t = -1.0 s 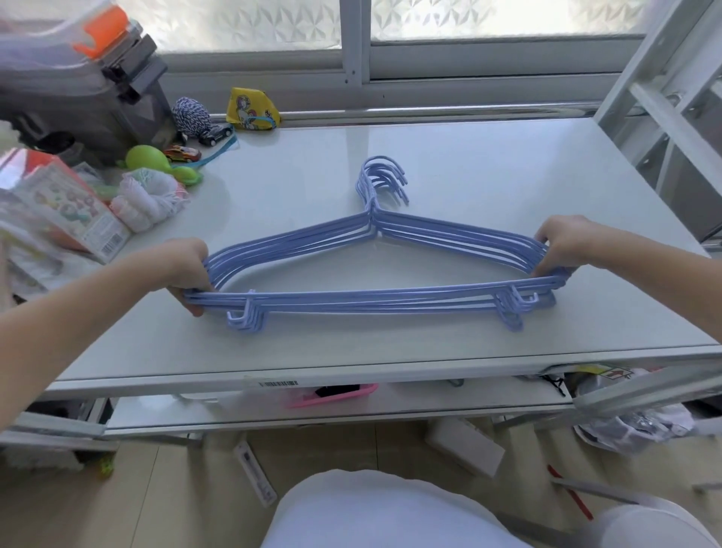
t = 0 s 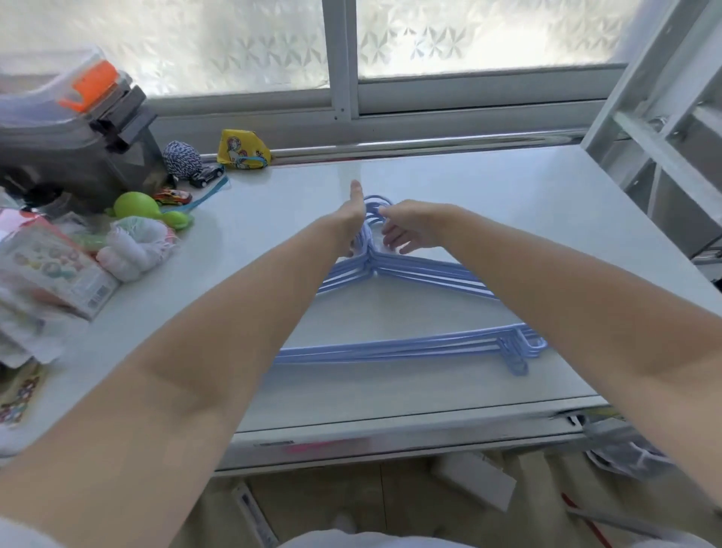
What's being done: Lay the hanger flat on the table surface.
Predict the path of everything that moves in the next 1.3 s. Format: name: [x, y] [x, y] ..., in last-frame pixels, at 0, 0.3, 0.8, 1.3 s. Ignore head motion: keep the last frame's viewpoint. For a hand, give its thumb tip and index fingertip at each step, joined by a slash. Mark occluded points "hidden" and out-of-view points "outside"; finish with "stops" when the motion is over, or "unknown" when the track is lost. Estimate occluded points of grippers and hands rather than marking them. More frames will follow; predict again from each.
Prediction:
left hand: [358, 179]/[375, 232] [362, 170]/[385, 225] [326, 168]/[336, 216] [262, 269]/[252, 266]
right hand: [377, 211]/[377, 240] [347, 193]/[353, 227] [377, 189]/[372, 220] [450, 233]/[444, 231]

